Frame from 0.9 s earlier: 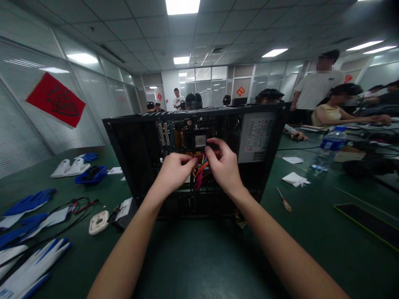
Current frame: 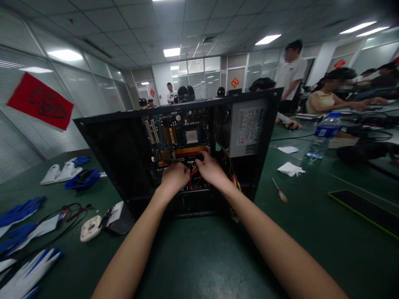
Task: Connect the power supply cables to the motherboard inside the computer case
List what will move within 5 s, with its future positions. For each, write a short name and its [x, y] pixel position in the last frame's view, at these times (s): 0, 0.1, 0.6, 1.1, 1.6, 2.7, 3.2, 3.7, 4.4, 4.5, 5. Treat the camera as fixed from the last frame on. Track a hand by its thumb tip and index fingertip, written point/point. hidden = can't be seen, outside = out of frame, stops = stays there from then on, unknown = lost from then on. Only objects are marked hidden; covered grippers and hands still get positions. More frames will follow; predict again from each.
right hand: [197, 160]/[198, 153] [197, 160]/[198, 153] [198, 158]/[197, 155] [196, 162]/[195, 164] [195, 162]/[194, 164] [193, 161]/[190, 164] [194, 163]/[190, 166] [193, 162]/[190, 165] [195, 161]/[192, 164] [197, 160]/[194, 165] [200, 167]/[199, 169]

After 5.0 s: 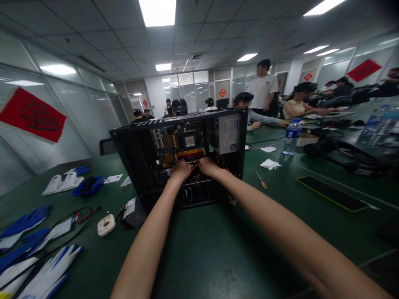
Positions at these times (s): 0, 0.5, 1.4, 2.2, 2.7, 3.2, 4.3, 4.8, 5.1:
multicolored power cable bundle with black connector: [195, 169] [193, 168] [192, 173] [192, 168] [192, 159] [219, 162] [289, 113] [212, 147] [205, 143]
left hand: [189, 165]/[188, 169] [188, 163]/[187, 168] [191, 168]/[192, 173] [191, 162]/[192, 168] [189, 170]/[188, 157] [207, 172]/[211, 165] [187, 145]/[196, 151] [211, 165]/[207, 162] [202, 150]/[200, 152]
right hand: [198, 166]/[198, 168] [197, 163]/[198, 168] [193, 172]/[194, 178] [192, 164]/[192, 170] [193, 137]/[191, 145] [227, 114]/[225, 128] [313, 103]/[280, 138] [220, 129]/[213, 177] [212, 129]/[196, 170]

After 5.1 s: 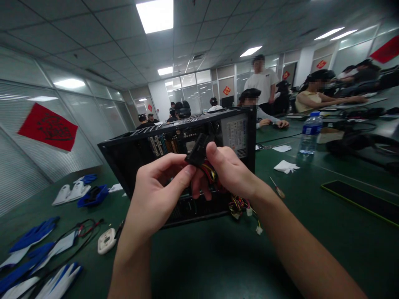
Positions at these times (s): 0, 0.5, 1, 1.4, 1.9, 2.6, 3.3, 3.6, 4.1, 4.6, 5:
multicolored power cable bundle with black connector: [201, 158] [201, 155] [200, 157] [204, 157] [207, 151] [208, 151] [198, 177] stops
left hand: [198, 168]/[197, 168] [194, 162]/[193, 165] [197, 163]/[196, 164] [200, 163]/[196, 164] [201, 165]/[201, 156] [202, 168]/[204, 176] [194, 173]/[195, 183] [193, 175]/[192, 180] [193, 174]/[191, 179] [194, 173]/[193, 179] [194, 174]/[194, 180]
right hand: [208, 142]/[193, 191] [211, 145]/[185, 183] [209, 149]/[189, 185] [209, 152]/[197, 187] [189, 158]/[197, 176] [194, 149]/[203, 163] [198, 168]/[200, 179] [198, 170]/[200, 183] [198, 169]/[201, 184] [196, 172]/[201, 182] [202, 171]/[200, 176]

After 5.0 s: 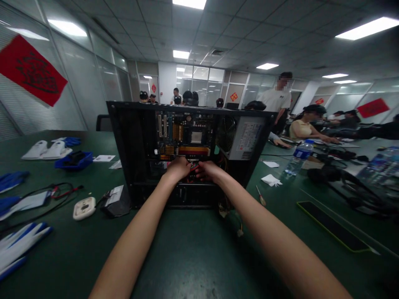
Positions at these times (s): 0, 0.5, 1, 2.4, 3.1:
right hand: [199, 164]/[197, 167] [197, 164]/[197, 166] [195, 162]/[193, 167] [201, 166]/[198, 167] [190, 175]/[190, 179]

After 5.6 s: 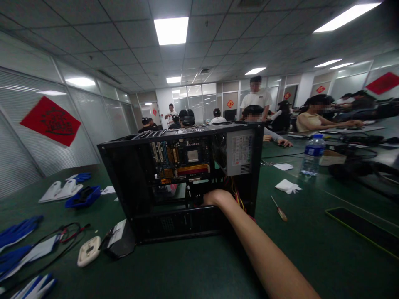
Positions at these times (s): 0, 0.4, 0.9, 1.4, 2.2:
right hand: [204, 211]/[207, 213] [203, 210]/[205, 210] [207, 200]/[208, 198] [193, 176]/[199, 184] [226, 159]/[212, 182]

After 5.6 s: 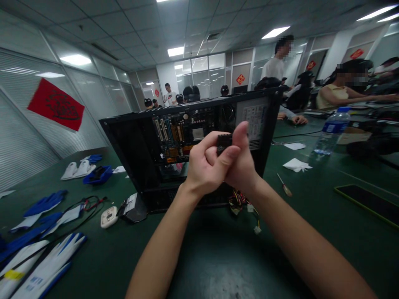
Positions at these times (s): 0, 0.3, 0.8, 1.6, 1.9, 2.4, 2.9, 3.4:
multicolored power cable bundle with black connector: [224, 145] [209, 151] [212, 153] [208, 152] [204, 162] [205, 164] stops
left hand: [239, 150]/[233, 145] [218, 149]/[209, 159] [213, 153]/[215, 151] [202, 151]/[208, 148] [201, 158]/[206, 162] [203, 160]/[205, 165] [202, 162]/[205, 168] [200, 162]/[200, 168]
right hand: [240, 122]/[221, 163] [215, 138]/[209, 159] [217, 136]/[205, 154] [203, 148]/[202, 151] [199, 155]/[200, 158] [201, 156]/[201, 158] unknown

